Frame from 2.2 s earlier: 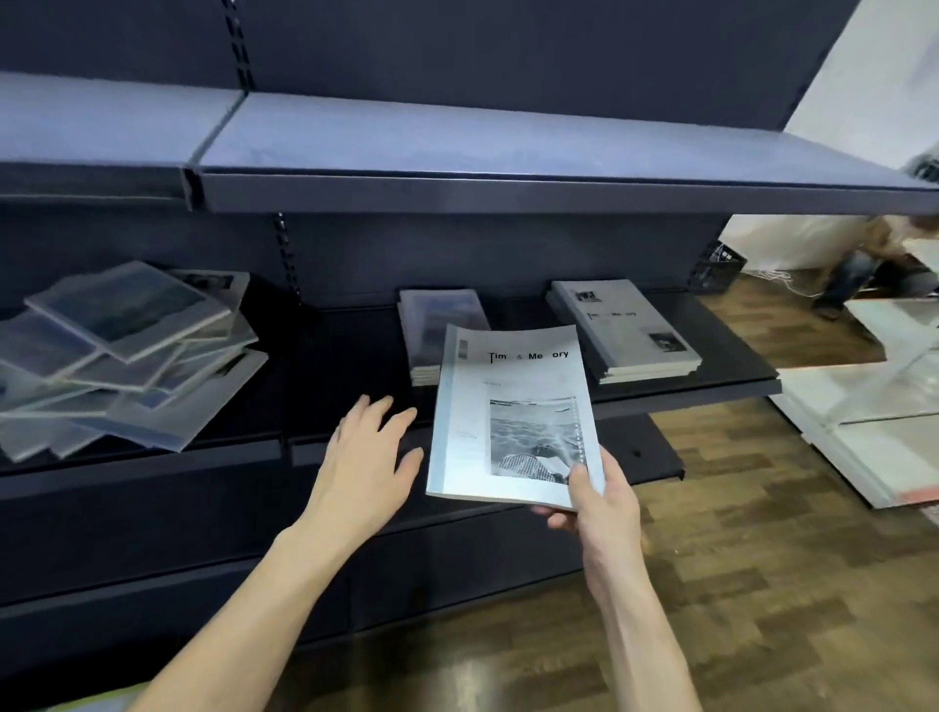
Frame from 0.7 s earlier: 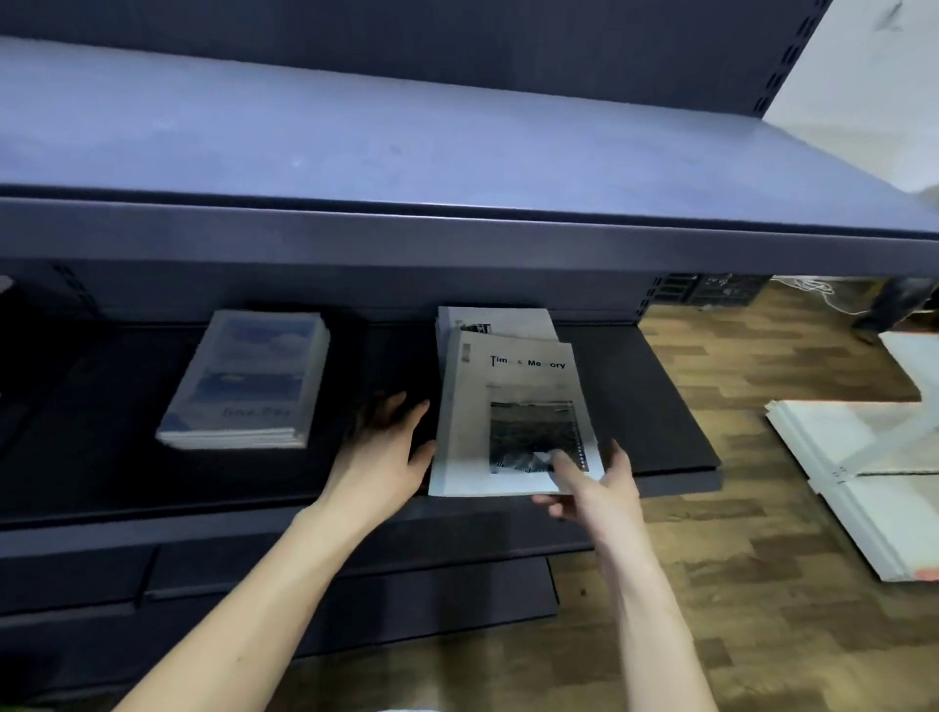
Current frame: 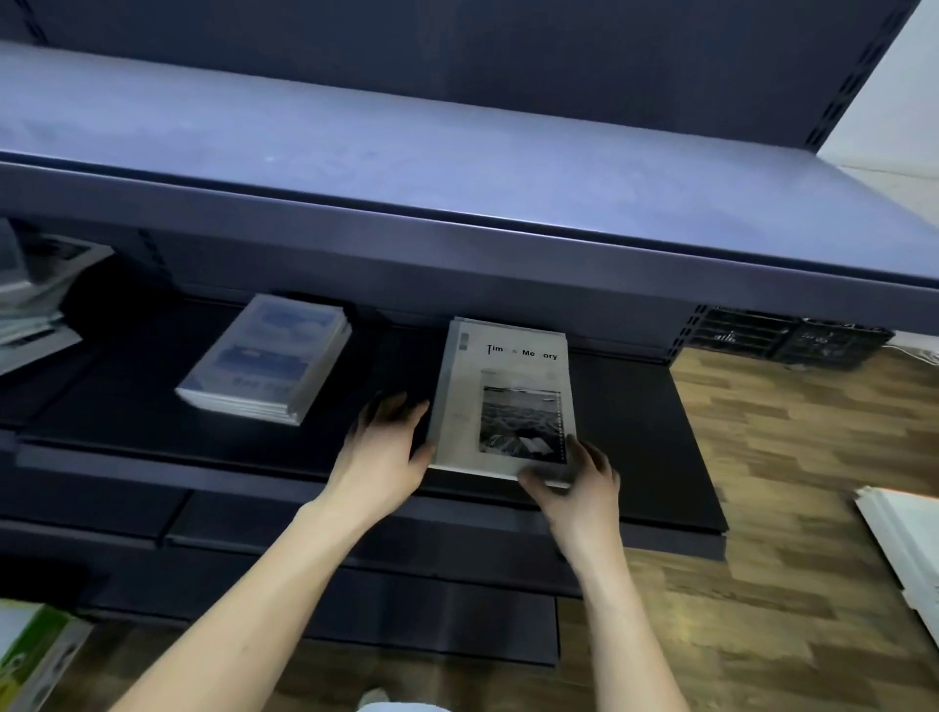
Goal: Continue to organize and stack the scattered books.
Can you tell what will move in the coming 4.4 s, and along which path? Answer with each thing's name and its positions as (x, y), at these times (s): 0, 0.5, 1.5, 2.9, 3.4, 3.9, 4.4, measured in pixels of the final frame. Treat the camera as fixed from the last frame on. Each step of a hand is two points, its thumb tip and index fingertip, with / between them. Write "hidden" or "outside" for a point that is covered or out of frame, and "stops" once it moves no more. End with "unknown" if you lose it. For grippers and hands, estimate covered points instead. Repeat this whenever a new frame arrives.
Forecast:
left hand: (432, 438)/(425, 391) (441, 424)/(432, 381) (311, 502)/(292, 450) outside outside outside outside
right hand: (522, 472)/(565, 436) (523, 459)/(573, 426) (356, 495)/(378, 439) outside outside outside outside

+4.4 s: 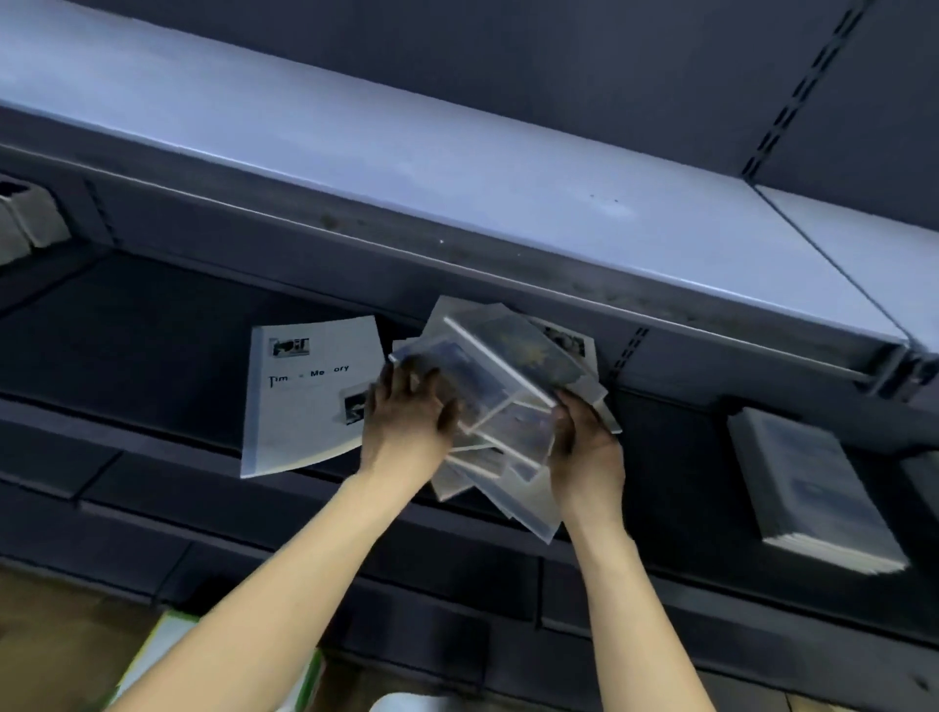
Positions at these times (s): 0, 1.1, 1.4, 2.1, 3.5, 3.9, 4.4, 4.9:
small notebooks with starry sky cover: (525, 357) (509, 390) (506, 394) (508, 433) (668, 535) (795, 606) (871, 635) (871, 567)
left hand: (454, 396)/(437, 365) (450, 409)/(440, 397) (475, 419)/(440, 425) (474, 454)/(478, 420) (621, 528)/(633, 491) (776, 615)/(747, 546) (870, 653)/(825, 582) (853, 585)/(842, 546)
right hand: (562, 409)/(555, 390) (533, 426)/(572, 423) (509, 441)/(533, 436) (563, 449)/(559, 434) (724, 613)/(724, 576) outside/(880, 674) outside outside

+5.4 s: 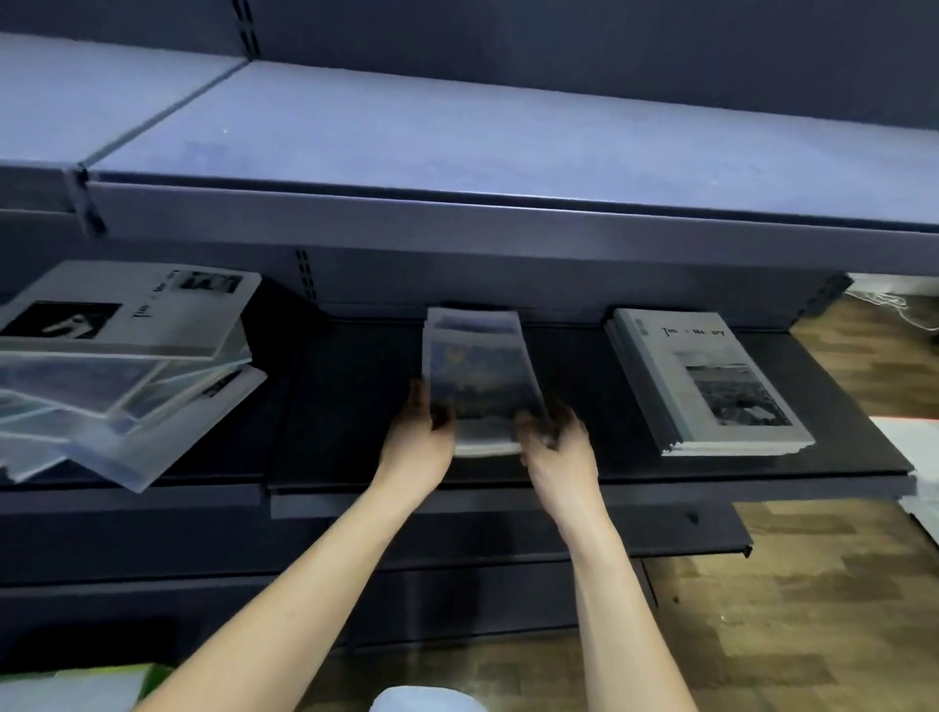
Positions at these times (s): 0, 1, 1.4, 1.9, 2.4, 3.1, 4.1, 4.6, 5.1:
small notebooks with starry sky cover: (484, 389) (483, 356) stops
left hand: (450, 404)/(422, 367) (476, 411)/(436, 348) (469, 403)/(446, 350) (463, 403)/(446, 353) (415, 442)/(377, 388) (189, 474)/(139, 422) (36, 472)/(21, 429) (22, 414)/(3, 375) outside
right hand: (517, 416)/(523, 408) (502, 412)/(538, 362) (494, 410)/(531, 363) (491, 410)/(534, 364) (440, 426)/(459, 380) (215, 468)/(243, 414) (118, 426)/(156, 378) (186, 386)/(185, 335) (182, 391)/(178, 352)

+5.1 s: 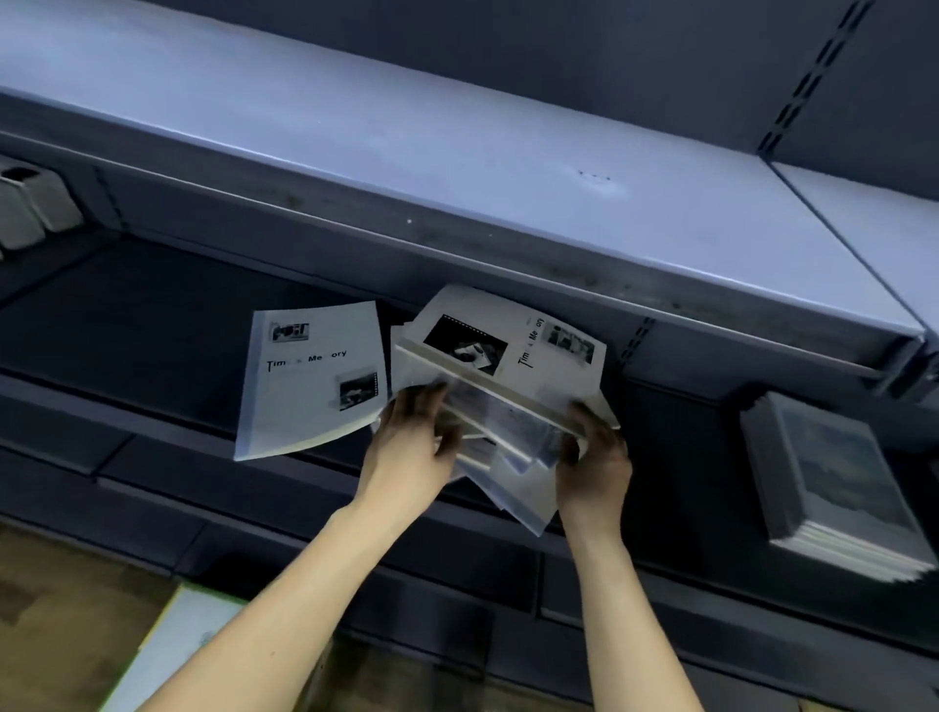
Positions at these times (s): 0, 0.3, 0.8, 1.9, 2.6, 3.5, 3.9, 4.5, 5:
Time & Memory book with two photos: (506, 357) (494, 373) (477, 415) (507, 451) (662, 518) outside outside outside outside
blue Want to do notebook: (499, 421) (499, 421) (499, 421) (499, 421) (507, 377) (519, 376) stops
left hand: (455, 426)/(445, 373) (454, 439)/(446, 393) (423, 452)/(402, 401) (424, 433)/(422, 404) (521, 482)/(535, 434) outside/(879, 660) outside outside outside
right hand: (568, 441)/(572, 403) (535, 474)/(535, 448) (475, 517)/(472, 491) (576, 518)/(571, 495) (723, 633)/(715, 591) outside outside outside outside

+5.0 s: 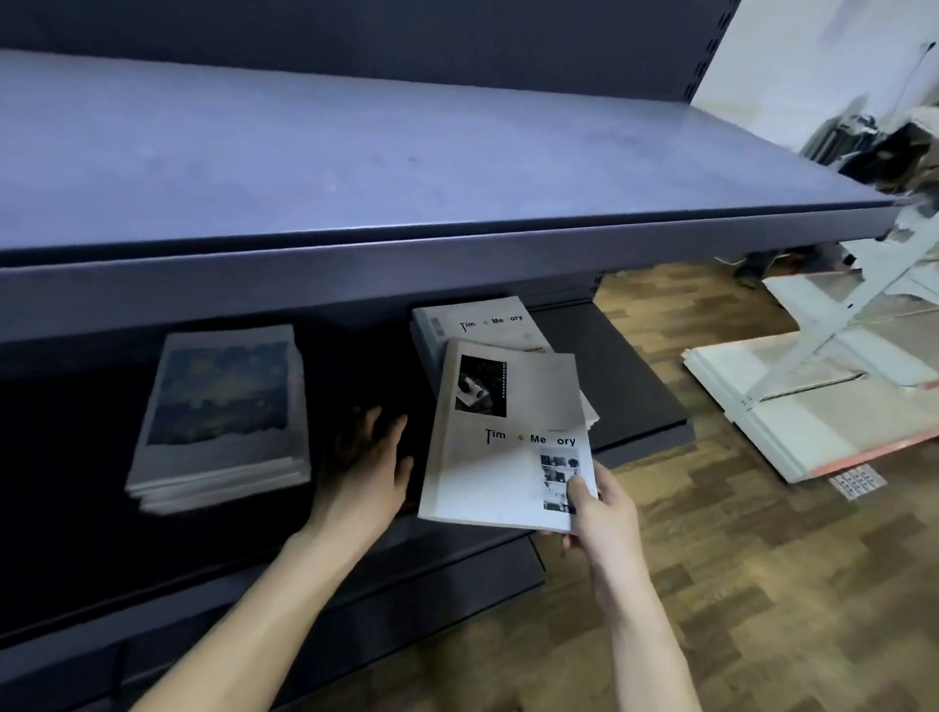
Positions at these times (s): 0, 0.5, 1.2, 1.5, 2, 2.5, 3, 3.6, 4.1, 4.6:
Time & Memory book with two photos: (508, 436) (498, 395) (482, 379) (477, 375) (476, 373) (486, 351) stops
left hand: (409, 452)/(399, 407) (465, 427)/(438, 392) (475, 413)/(445, 381) (475, 407)/(445, 377) (479, 405)/(450, 378) (452, 456)/(413, 429) (311, 590)/(246, 566) outside outside outside
right hand: (574, 483)/(564, 462) (588, 424)/(588, 403) (559, 410)/(575, 395) (555, 402)/(571, 382) (561, 396)/(577, 373) (515, 438)/(504, 411) (402, 546)/(388, 494) outside outside outside

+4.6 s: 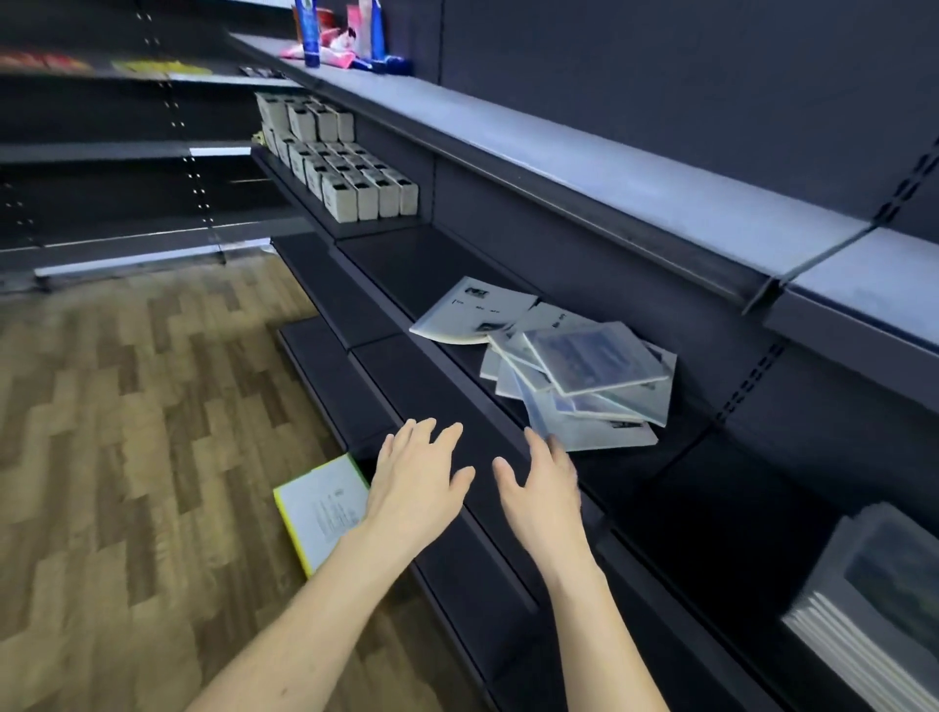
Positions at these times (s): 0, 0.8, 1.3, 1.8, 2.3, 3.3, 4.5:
blue Want to do notebook: (594, 357) (595, 361) (598, 365) (593, 370) (593, 378) (680, 442) (883, 676)
left hand: (469, 458)/(457, 410) (508, 360)/(515, 337) (564, 345)/(560, 322) (557, 349)/(557, 322) (545, 379)/(550, 339) (595, 388)/(604, 359) (756, 550)/(787, 517)
right hand: (501, 456)/(529, 425) (555, 371)/(595, 381) (569, 383)/(601, 393) (570, 383)/(584, 394) (578, 393)/(600, 408) (679, 473)/(714, 456) outside

